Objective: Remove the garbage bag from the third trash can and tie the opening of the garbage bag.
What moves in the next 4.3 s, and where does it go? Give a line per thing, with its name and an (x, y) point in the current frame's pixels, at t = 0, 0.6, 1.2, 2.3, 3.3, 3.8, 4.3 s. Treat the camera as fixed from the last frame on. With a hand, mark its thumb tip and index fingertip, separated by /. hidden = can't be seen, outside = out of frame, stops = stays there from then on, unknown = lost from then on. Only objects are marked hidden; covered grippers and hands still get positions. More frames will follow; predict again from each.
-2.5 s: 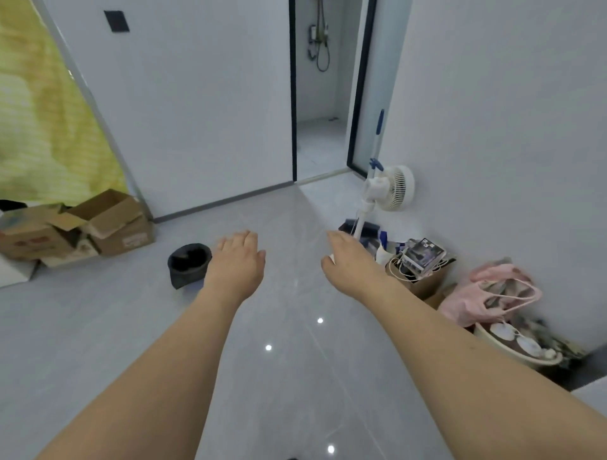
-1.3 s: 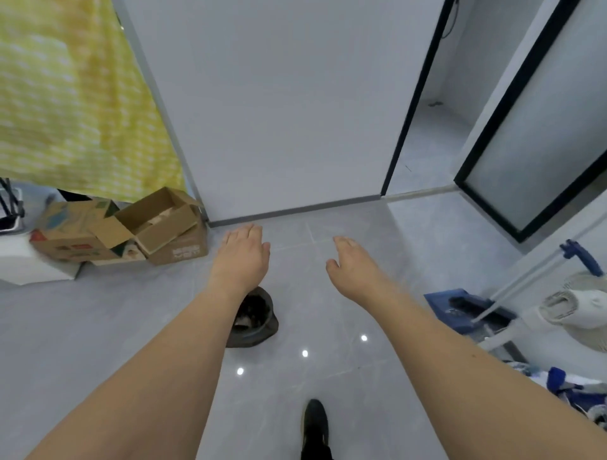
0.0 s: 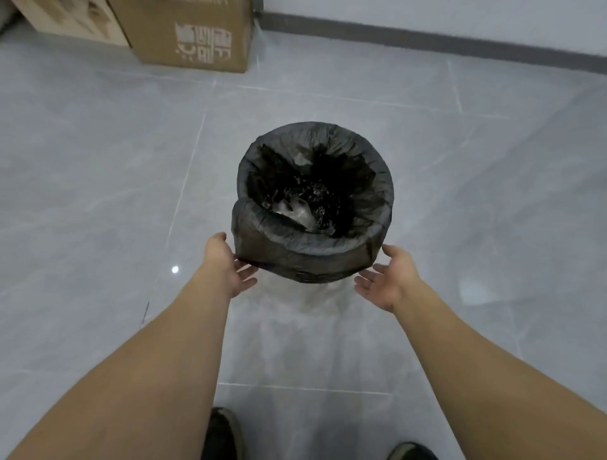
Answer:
black garbage bag: (312, 202) (315, 186) (322, 177) outside outside outside outside
left hand: (228, 236)/(245, 253) (230, 197)/(236, 191) (268, 79)/(284, 82) outside outside outside outside
right hand: (377, 247)/(367, 267) (395, 228)/(391, 226) (432, 118)/(407, 108) outside outside outside outside

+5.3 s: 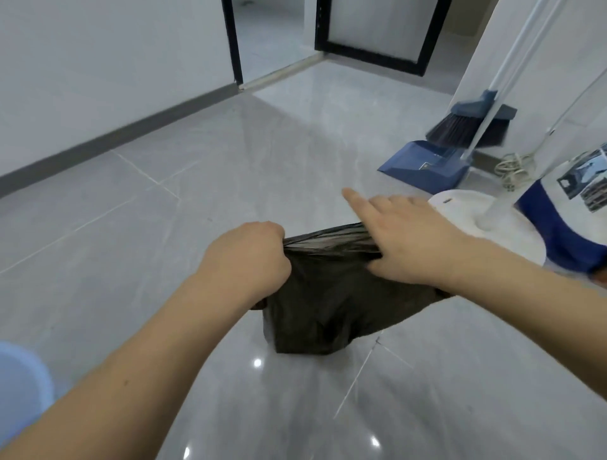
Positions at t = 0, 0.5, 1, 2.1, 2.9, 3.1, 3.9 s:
black garbage bag: (327, 292) (331, 326) (325, 357) (301, 286) (313, 272) (317, 283) (337, 294)
left hand: (264, 256)/(273, 257) (303, 347)/(280, 320) (276, 403)/(274, 421) (267, 331)/(253, 296) (275, 308)/(282, 302) (285, 338)/(286, 341) (282, 362)/(287, 361)
right hand: (365, 255)/(347, 187) (360, 328)/(387, 323) unknown

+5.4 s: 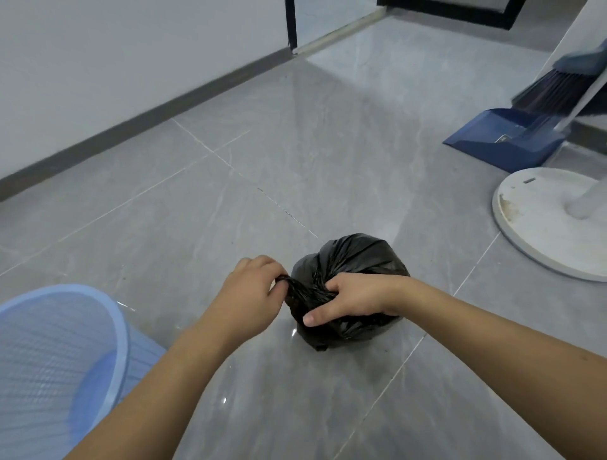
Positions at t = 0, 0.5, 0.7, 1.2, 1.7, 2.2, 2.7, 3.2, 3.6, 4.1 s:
black garbage bag: (346, 289) (344, 291) (346, 291) (362, 296) (356, 307) (363, 314) (363, 316) (369, 309) (372, 310) (359, 306)
left hand: (284, 275)/(288, 280) (311, 268)/(315, 276) (310, 259)/(322, 255) (341, 241)/(340, 242) (335, 267)/(347, 262) (328, 281)/(352, 273) (326, 281)/(342, 272) (357, 285)/(356, 273) (358, 287)/(359, 277) (334, 259)/(330, 270)
right hand: (303, 323)/(324, 318) (353, 280)/(369, 273) (385, 277)/(379, 262) (378, 256)/(363, 246) (361, 272)/(375, 282) (374, 282)/(369, 289) (372, 281)/(370, 285) (378, 262)/(376, 270) (383, 264)/(392, 268) (385, 266)/(366, 268)

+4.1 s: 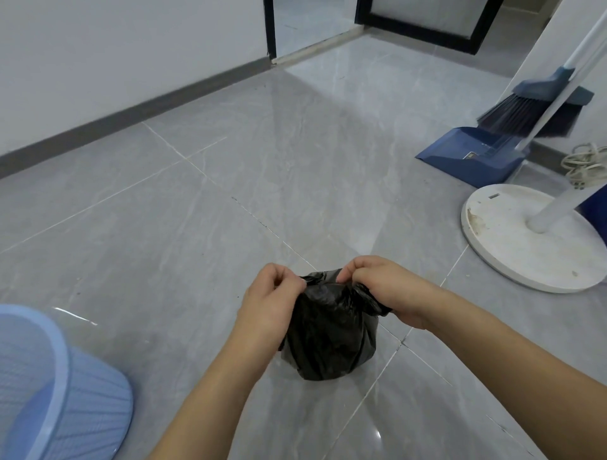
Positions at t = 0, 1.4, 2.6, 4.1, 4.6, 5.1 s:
black garbage bag: (330, 324) (317, 312) (320, 289) (328, 326) (339, 332) (349, 341)
left hand: (304, 275)/(300, 287) (248, 291)/(263, 290) (291, 306)/(276, 313) (286, 284)/(294, 300) (322, 301)/(321, 294) (322, 316)/(321, 318)
right hand: (357, 281)/(338, 283) (354, 246)/(364, 262) (360, 241)/(359, 247) (341, 294)/(328, 287) (331, 288)/(330, 288) (332, 306)/(336, 317)

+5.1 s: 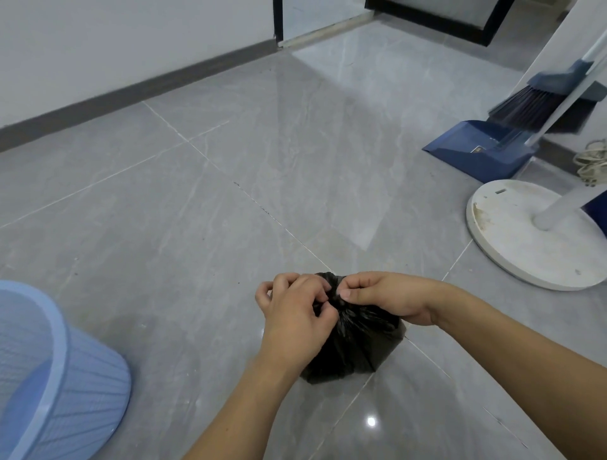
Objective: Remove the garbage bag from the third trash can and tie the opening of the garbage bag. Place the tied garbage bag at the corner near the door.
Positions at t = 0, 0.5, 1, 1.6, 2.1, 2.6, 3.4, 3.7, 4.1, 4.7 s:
black garbage bag: (353, 330) (348, 335) (354, 335) (352, 333) (355, 324) (334, 323) (333, 321) (326, 299) outside hidden
left hand: (326, 304)/(325, 307) (330, 293)/(329, 299) (331, 293)/(334, 284) (318, 284)/(321, 275) (339, 307)/(337, 290) (269, 293)/(272, 309) (290, 286)/(290, 280) (276, 266)/(292, 277) outside unknown
right hand: (336, 294)/(341, 305) (339, 299)/(342, 304) (347, 296)/(342, 305) (346, 289)/(342, 295) (354, 293)/(340, 299) (369, 267)/(359, 267) (367, 285)/(364, 271) (362, 267)/(348, 269) outside unknown

